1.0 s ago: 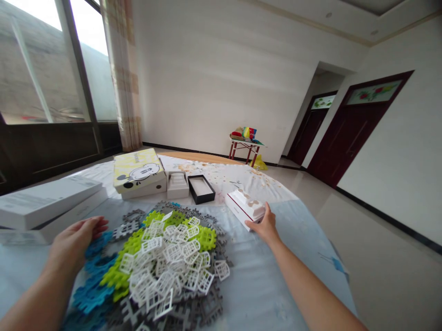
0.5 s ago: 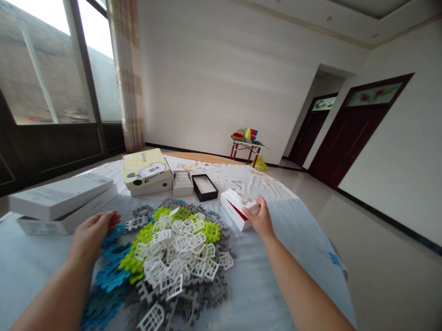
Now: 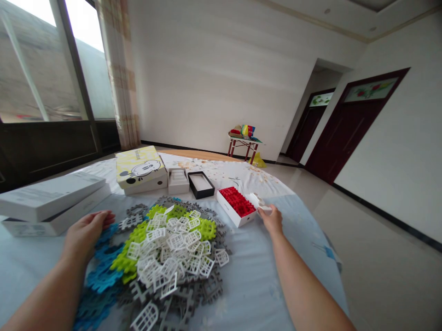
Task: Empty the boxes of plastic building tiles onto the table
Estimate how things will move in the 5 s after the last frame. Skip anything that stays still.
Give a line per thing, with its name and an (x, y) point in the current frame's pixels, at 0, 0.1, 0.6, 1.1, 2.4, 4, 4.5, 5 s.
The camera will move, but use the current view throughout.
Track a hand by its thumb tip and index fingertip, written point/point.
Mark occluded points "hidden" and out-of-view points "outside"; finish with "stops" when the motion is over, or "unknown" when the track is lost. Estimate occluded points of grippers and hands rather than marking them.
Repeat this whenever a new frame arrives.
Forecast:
small white phone box: (236, 209) (236, 209) (235, 209) (235, 208) (194, 202) (239, 193) (236, 199) (236, 199)
white molded box insert: (259, 203) (257, 201) (258, 205) (258, 205) (258, 205) (258, 205) (258, 205) (258, 193)
bunch of red building tiles: (237, 200) (237, 200) (236, 202) (237, 201) (188, 205) (180, 246) stops
pile of mixed-color building tiles: (164, 257) (164, 257) (168, 259) (170, 261) (160, 266) stops
right hand: (261, 206)/(271, 203) (257, 204)/(267, 198) (239, 222)/(249, 200) (238, 222)/(250, 199) (212, 224)/(210, 195) (238, 201)/(254, 182) (254, 213)/(266, 200) (260, 204)/(267, 196)

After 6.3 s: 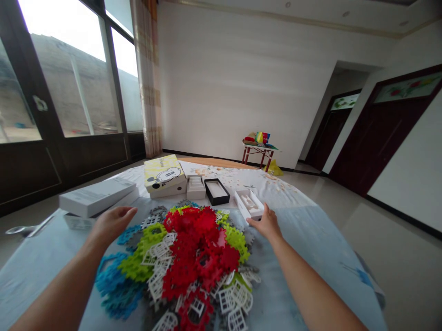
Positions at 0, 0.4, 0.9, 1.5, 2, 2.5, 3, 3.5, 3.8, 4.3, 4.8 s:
small white phone box: (249, 207) (240, 189) (214, 181) (217, 183) stops
white molded box insert: (249, 202) (239, 185) (213, 177) (217, 179) stops
bunch of red building tiles: (199, 248) (199, 248) (199, 248) (199, 248) (199, 248) (200, 252) (203, 246) (198, 229) (202, 234) (204, 230) (201, 240)
pile of mixed-color building tiles: (181, 267) (181, 267) (181, 267) (181, 267) (181, 267) (187, 271) (187, 268) (185, 264) (187, 262) stops
right hand: (250, 218)/(265, 204) (242, 203)/(256, 187) (213, 189)/(228, 177) (235, 199)/(240, 191) (250, 232)/(250, 226) (228, 247)/(228, 230) outside (195, 276)/(195, 242) (221, 237)/(222, 227) (191, 259)/(182, 255) (232, 246)/(226, 244)

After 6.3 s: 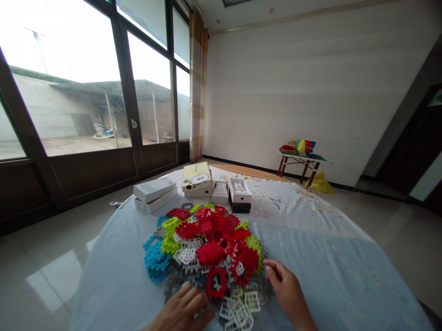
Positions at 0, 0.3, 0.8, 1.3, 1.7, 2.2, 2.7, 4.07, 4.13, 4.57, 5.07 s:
pile of mixed-color building tiles: hidden (202, 251) (201, 248) (201, 250) (201, 250) (201, 250) (201, 250) (201, 250) (201, 250) (205, 246) (212, 250)
right hand: (267, 265)/(263, 263) (271, 264)/(269, 260) (274, 262)/(274, 259) (276, 262)/(274, 258) (275, 262)/(272, 258) (275, 266)/(271, 261) (275, 267)/(272, 261) (276, 267)/(273, 262) (278, 266)/(275, 262) (282, 264)/(277, 260) (282, 264)/(276, 258)

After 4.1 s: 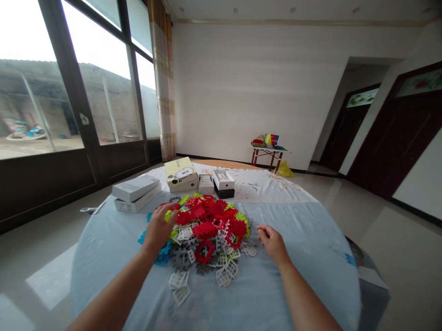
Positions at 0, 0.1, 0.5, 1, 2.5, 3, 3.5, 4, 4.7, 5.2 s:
bunch of red building tiles: (209, 219) (209, 219) (209, 219) (209, 219) (209, 219) (237, 219) (237, 217) (240, 221) (244, 226) (244, 226)
pile of mixed-color building tiles: (200, 234) (200, 234) (197, 234) (204, 234) (222, 245) (220, 246) (222, 248) (224, 247) stops
left hand: (176, 212)/(177, 207) (166, 210)/(165, 204) (164, 216)/(160, 214) (181, 214)/(177, 212) (175, 200)/(168, 197) (192, 200)/(181, 199) (203, 205)/(199, 204) unknown
right hand: (259, 230)/(257, 229) (260, 229)/(258, 228) (263, 227)/(259, 226) (263, 226)/(258, 225) (264, 226)/(260, 224) (262, 224)/(259, 223) (262, 224)/(258, 223) (262, 224)/(258, 223) (261, 222)/(259, 220) (257, 227)/(256, 224)

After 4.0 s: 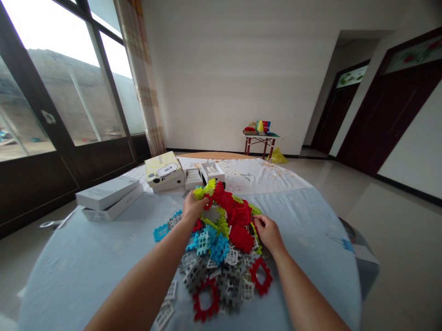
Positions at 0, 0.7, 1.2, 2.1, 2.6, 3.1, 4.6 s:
long white box with lid: (110, 198) (110, 198) (110, 198) (110, 198) (110, 198) hidden (179, 179)
right hand: (255, 219)/(251, 218) (254, 217)/(252, 215) (250, 223)/(249, 219) (249, 224)/(248, 220) (248, 224)/(248, 221) (248, 226)/(250, 223) (247, 223)/(246, 221)

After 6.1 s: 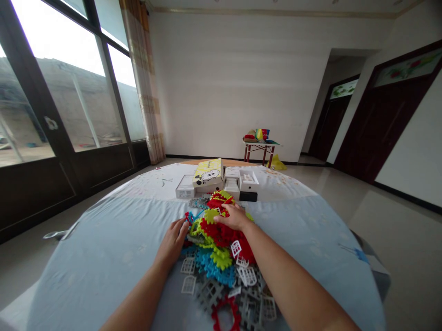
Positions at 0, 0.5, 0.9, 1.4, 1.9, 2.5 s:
left hand: (187, 224)/(190, 219) (184, 225)/(186, 220) (176, 226)/(180, 223) (176, 229)/(180, 227) (173, 227)/(179, 227) (170, 231)/(176, 230)
right hand: (215, 219)/(222, 205) (250, 258)/(248, 227) (245, 293)/(244, 235) (236, 262)/(238, 224) (242, 202)/(241, 200) (239, 194)/(236, 196)

